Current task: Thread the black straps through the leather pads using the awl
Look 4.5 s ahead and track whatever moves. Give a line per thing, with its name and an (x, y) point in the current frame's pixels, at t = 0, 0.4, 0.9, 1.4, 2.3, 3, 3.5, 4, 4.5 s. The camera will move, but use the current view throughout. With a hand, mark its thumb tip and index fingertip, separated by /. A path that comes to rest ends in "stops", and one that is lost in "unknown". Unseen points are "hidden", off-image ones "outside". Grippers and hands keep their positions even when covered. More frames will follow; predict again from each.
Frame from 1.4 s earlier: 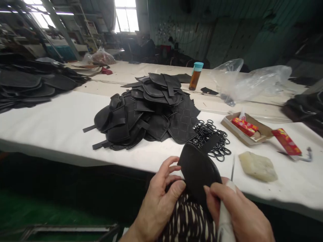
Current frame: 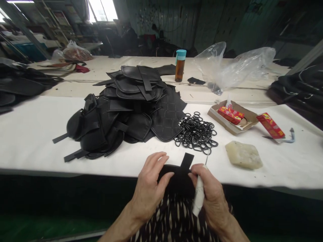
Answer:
white-handled awl: (199, 190) (198, 174) (187, 153) (182, 156) (181, 153) (192, 154) (180, 170) (191, 168) (198, 170)
black leather pad with strap: (178, 180) (180, 175) (177, 182) (177, 179) (178, 181) (176, 184) (174, 186) (176, 183) (175, 168)
black D-ring: hidden hidden hidden hidden hidden (181, 145) (172, 156) (178, 158) (185, 152)
left hand: (171, 170)/(172, 161) (169, 160)/(176, 158) (174, 157)/(176, 162) (173, 156)/(175, 157) (173, 156)/(173, 158) (175, 157)/(177, 161) (174, 158)/(173, 150) (177, 161)/(180, 158) (176, 164)/(185, 183)
right hand: (194, 177)/(191, 174) (193, 161)/(191, 159) (183, 144)/(181, 145) (180, 145)/(179, 147) (182, 146)/(179, 147) (185, 146)/(186, 144) (181, 158)/(176, 161) (182, 159)/(188, 159) (189, 157)/(195, 159)

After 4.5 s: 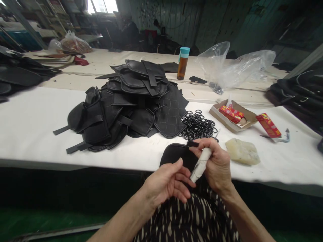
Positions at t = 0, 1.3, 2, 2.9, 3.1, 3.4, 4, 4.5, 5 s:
white-handled awl: (202, 163) (198, 186) (196, 186) (216, 178) (212, 179) (212, 180) (210, 179) (217, 173) (269, 186)
black leather pad with strap: (179, 161) (183, 167) (182, 168) (186, 166) (186, 167) (187, 168) (186, 165) (190, 158) (191, 160)
left hand: (180, 158)/(188, 176) (191, 170)/(196, 178) (189, 169)/(192, 184) (189, 167)/(194, 177) (188, 167)/(190, 174) (188, 168)/(189, 171) (188, 165)/(191, 172) (192, 158)/(195, 167) (191, 157)/(193, 165)
right hand: (194, 151)/(199, 153) (195, 173)/(198, 178) (192, 174)/(197, 179) (203, 159)/(209, 165) (202, 161)/(208, 166) (202, 161)/(208, 167) (200, 161)/(206, 165) (206, 155)/(213, 161) (245, 176)/(238, 163)

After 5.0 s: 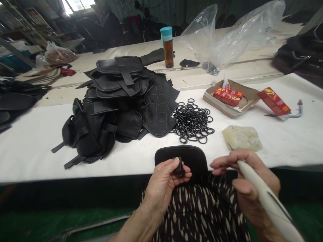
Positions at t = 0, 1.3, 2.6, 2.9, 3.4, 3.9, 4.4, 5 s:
white-handled awl: (260, 188) outside (302, 158) (289, 153) (289, 145) (284, 138) (309, 149) (250, 162)
black leather pad with strap: (181, 160) (190, 148) stops
left hand: (180, 158)/(183, 165) (194, 150)/(195, 157) (189, 150)/(192, 151) (189, 151)/(194, 151) (188, 151)/(194, 151) (190, 150)/(195, 152) (191, 150)/(193, 153) (191, 150)/(196, 156)
right hand: (231, 180)/(228, 160) (282, 160)/(265, 167) (266, 134)/(261, 148) (259, 132)/(256, 147) (256, 128)/(258, 144) (252, 124)/(257, 142) (268, 128)/(265, 146) (225, 148)/(218, 156)

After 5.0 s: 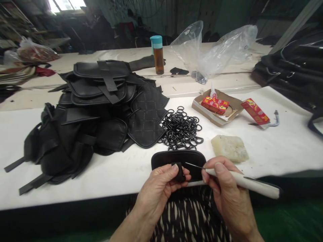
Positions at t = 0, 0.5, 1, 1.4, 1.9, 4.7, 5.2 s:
white-handled awl: (240, 180) (229, 179) (225, 177) (246, 185) (255, 201) hidden hidden
black leather pad with strap: (178, 163) (178, 163) (178, 162) (180, 164) (181, 164) outside outside
black leather pad with strap: (57, 148) (57, 148) (57, 148) (57, 148) (57, 148) (69, 155) (145, 162)
left hand: (180, 166)/(185, 172) (179, 165)/(186, 171) (178, 164)/(185, 172) (178, 164)/(183, 172) (179, 164)/(181, 172) (41, 176)/(38, 174) (134, 157)/(136, 153)
right hand: (215, 164)/(208, 171) (205, 166)/(200, 172) (201, 165)/(199, 175) (219, 169)/(213, 176) (226, 178)/(221, 175) unknown

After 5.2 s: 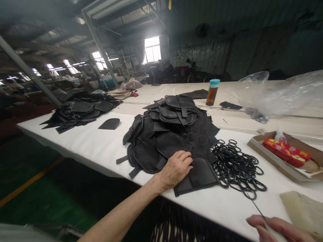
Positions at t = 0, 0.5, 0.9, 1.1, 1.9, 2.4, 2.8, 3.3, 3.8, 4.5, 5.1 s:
white-handled awl: hidden outside outside outside (248, 217) (247, 213) (234, 208) (248, 206) (250, 204) (238, 210) (230, 212)
black leather pad with strap: (196, 176) (197, 183) (195, 199) (196, 200) (214, 210) (217, 212) (216, 214) (214, 215) (214, 216) (212, 212) (208, 211)
black D-ring: hidden hidden hidden hidden hidden hidden hidden (228, 179) (221, 176) (215, 173) (213, 176)
left hand: (191, 167)/(193, 164) (182, 183)/(184, 176) (205, 196)/(199, 197) (194, 179)/(197, 177) (215, 187)/(214, 189) (214, 185)/(211, 186) (213, 185)/(210, 186) (212, 186)/(211, 186) (212, 183)/(213, 187) (211, 182)/(211, 184) (211, 183)/(211, 184)

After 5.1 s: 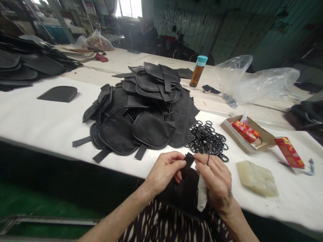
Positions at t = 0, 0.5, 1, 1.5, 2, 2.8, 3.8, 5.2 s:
white-handled awl: (203, 188) (196, 196) (201, 184) (216, 192) (200, 230) (200, 215) (198, 215) (216, 215)
black leather pad with strap: (183, 190) (179, 188) (181, 188) (182, 172) (186, 173) (185, 178) stops
black D-ring: (190, 157) (184, 164) (185, 162) (186, 163) hidden hidden hidden hidden
left hand: (187, 162)/(187, 163) (185, 168)/(187, 155) (185, 165)/(187, 160) (178, 164)/(193, 186) (188, 170)/(190, 177) (180, 175)/(189, 179) (189, 180)/(190, 188) (188, 176)/(189, 182)
right hand: (200, 167)/(197, 169) (193, 176)/(190, 178) (188, 165)/(193, 168) (197, 166)/(205, 170) (195, 200)/(190, 206) (193, 191)/(195, 195) (190, 189)/(193, 197) (210, 187)/(212, 192)

